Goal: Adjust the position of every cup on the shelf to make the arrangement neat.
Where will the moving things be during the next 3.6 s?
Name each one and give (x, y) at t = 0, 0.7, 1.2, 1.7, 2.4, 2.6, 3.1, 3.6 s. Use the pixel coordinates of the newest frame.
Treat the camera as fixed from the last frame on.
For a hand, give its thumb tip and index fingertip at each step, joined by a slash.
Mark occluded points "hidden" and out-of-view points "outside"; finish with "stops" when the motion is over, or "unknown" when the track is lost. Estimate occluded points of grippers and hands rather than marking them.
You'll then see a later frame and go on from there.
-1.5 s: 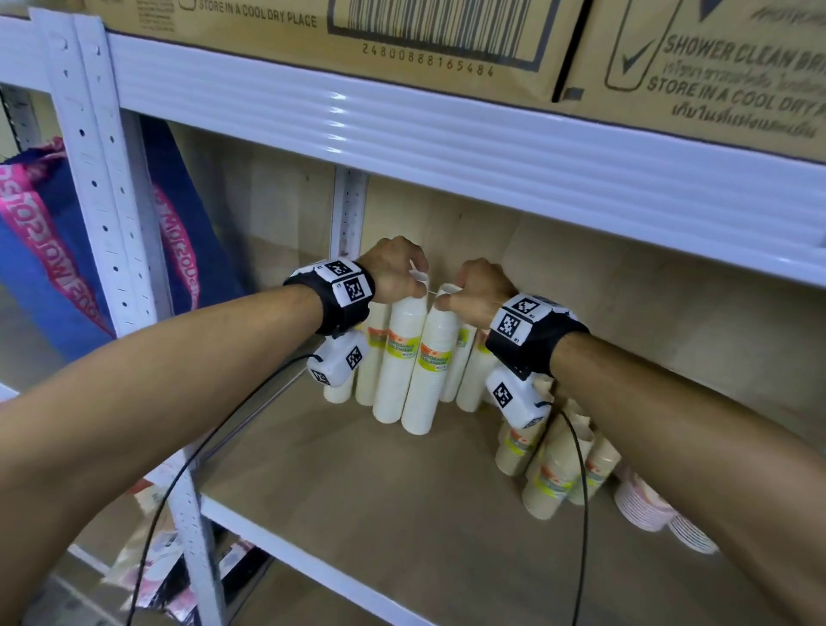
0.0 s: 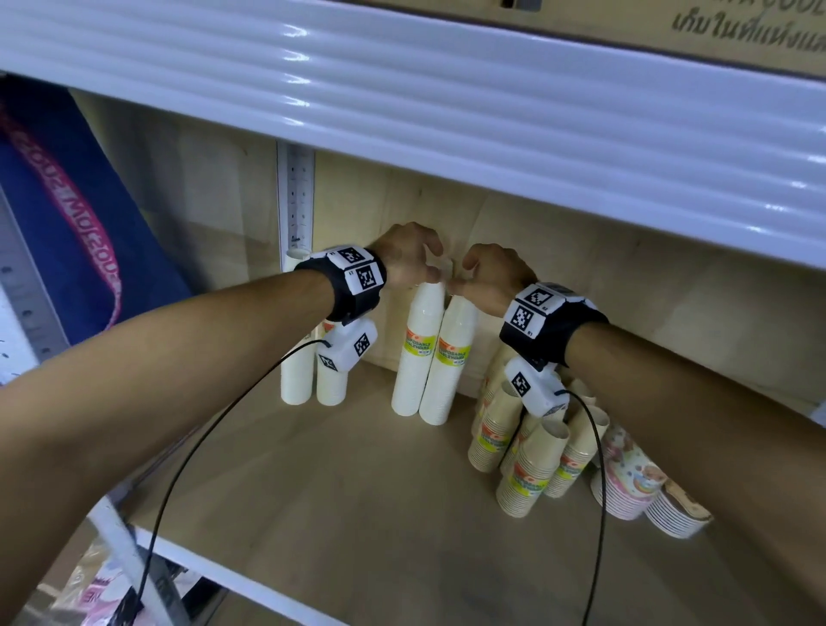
tall white paper cup stack: (418, 348) (371, 378) (371, 378) (371, 378) hidden hidden hidden hidden
tall white paper cup stack: (449, 359) (423, 394) (423, 394) (423, 394) (423, 394) hidden hidden hidden
tall white paper cup stack: (299, 355) (299, 355) (271, 332) (270, 344) (369, 382) (394, 382) (414, 379) (412, 377)
tall white paper cup stack: (332, 355) (332, 355) (322, 335) (326, 343) (415, 383) (436, 386) (449, 385) (448, 383)
left hand: (447, 273)/(439, 253) (338, 235)/(329, 216) (310, 271)/(311, 245) (316, 275)/(321, 252) (405, 295)/(411, 269) (427, 301)/(433, 275) (443, 308)/(448, 282) (440, 308)/(445, 286)
right hand: (444, 280)/(464, 273) (346, 264)/(364, 237) (322, 282)/(331, 247) (340, 282)/(342, 259) (423, 307)/(432, 284) (444, 313)/(450, 291) (461, 319)/(468, 295) (457, 314)/(466, 296)

